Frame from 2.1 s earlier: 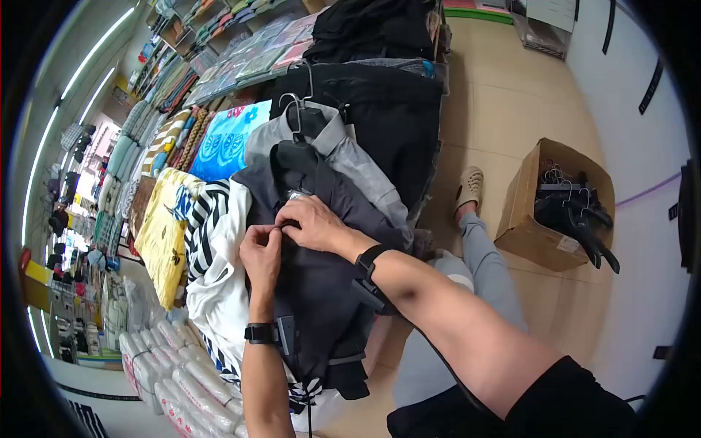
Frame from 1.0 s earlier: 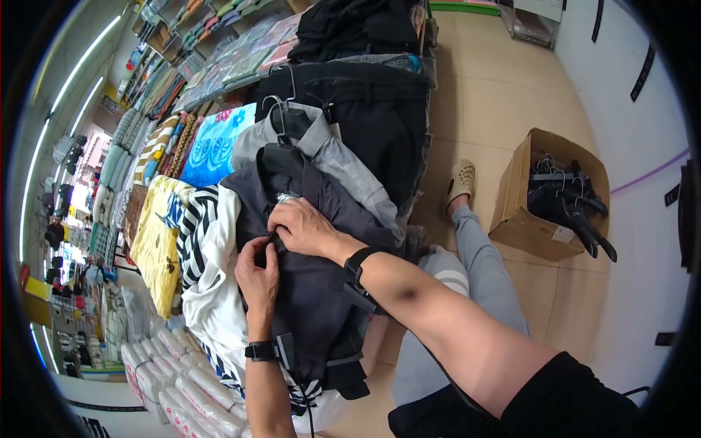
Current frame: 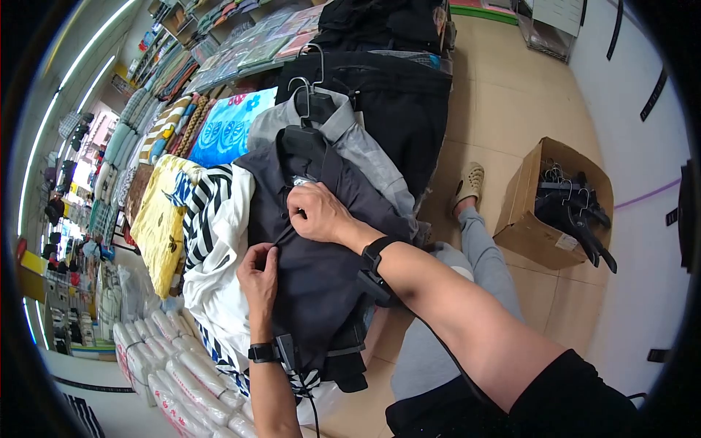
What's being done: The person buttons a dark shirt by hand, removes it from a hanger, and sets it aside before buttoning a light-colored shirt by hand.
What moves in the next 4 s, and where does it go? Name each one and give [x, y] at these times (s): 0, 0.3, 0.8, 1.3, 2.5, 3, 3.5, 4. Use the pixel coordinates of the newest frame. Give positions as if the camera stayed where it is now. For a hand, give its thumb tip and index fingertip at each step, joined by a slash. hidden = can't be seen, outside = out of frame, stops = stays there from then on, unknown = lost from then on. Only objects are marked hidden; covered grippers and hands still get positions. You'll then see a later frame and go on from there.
dark gray button-up shirt: [313, 249] [313, 248] [312, 249] [315, 249] [310, 249] [312, 268] [317, 264] [319, 262]
right hand: [296, 212]/[299, 214] [297, 211]/[299, 213] [296, 213]/[298, 214] [298, 213]/[300, 215] [279, 221]/[280, 215] [274, 249]/[268, 247] [277, 245]/[277, 241] [275, 242]/[274, 241]

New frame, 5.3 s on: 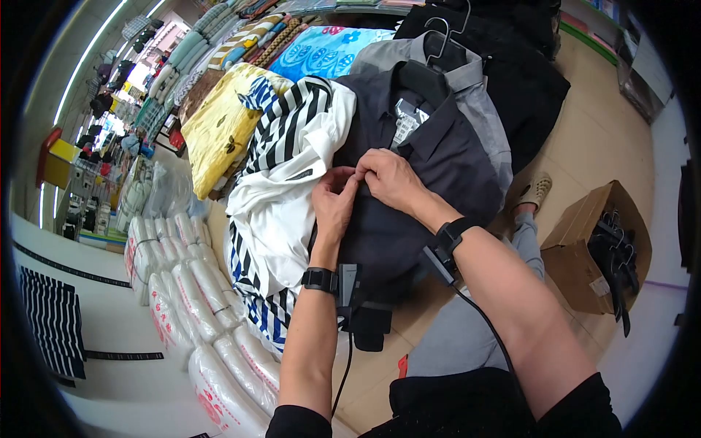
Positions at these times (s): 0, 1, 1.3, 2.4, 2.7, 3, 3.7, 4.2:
dark gray button-up shirt: [403, 208] [404, 196] stops

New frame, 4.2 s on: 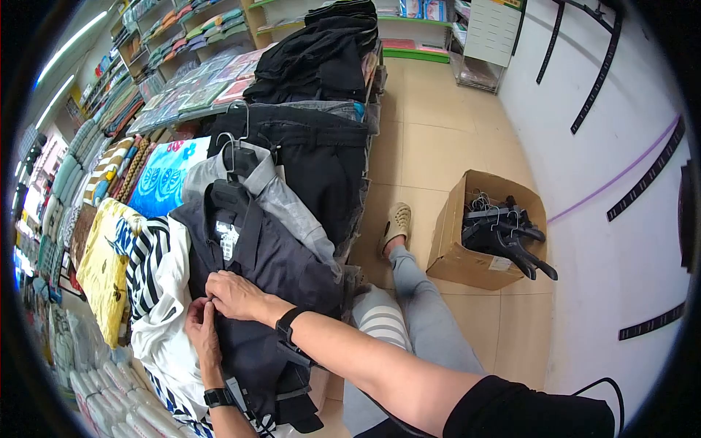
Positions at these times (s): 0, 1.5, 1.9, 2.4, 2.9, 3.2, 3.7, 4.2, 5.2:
dark gray button-up shirt: [259, 298] [260, 296] [259, 299] [259, 298] [259, 313] [256, 315] [254, 317] stops
left hand: [209, 302]/[209, 301] [213, 304]/[210, 300] [210, 303]/[207, 301] [213, 306]/[203, 296] [203, 327]/[199, 322] stops
right hand: [215, 297]/[213, 295] [213, 296]/[215, 293] [214, 295]/[215, 292] [214, 301]/[222, 297] [214, 299]/[220, 298] [214, 299]/[221, 296] [211, 303]/[218, 298] [208, 307]/[213, 297] [207, 322]/[205, 318]

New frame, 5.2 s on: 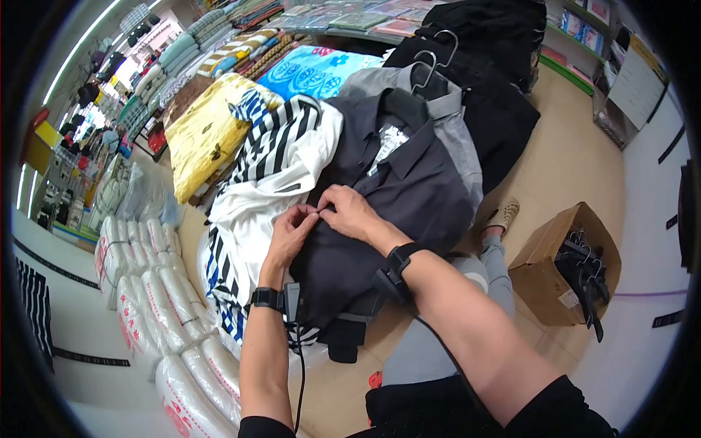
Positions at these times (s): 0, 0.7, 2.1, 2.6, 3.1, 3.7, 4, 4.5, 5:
left hand: [316, 214]/[316, 213] [316, 214]/[315, 211] [314, 213]/[313, 213] [319, 216]/[315, 216] [317, 212]/[314, 211] [316, 216]/[314, 211] [316, 219]/[312, 208] [311, 230]/[307, 215] [295, 241]/[290, 236]

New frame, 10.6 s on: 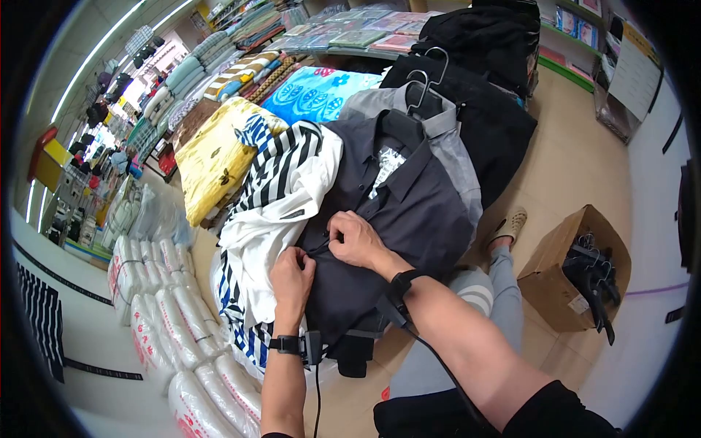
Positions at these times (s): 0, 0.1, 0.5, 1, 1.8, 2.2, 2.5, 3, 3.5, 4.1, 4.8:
right hand: [336, 237]/[337, 236] [335, 236]/[338, 236] [335, 237]/[338, 237] [335, 237]/[338, 237] [335, 238]/[337, 237] [314, 256]/[309, 247] stops

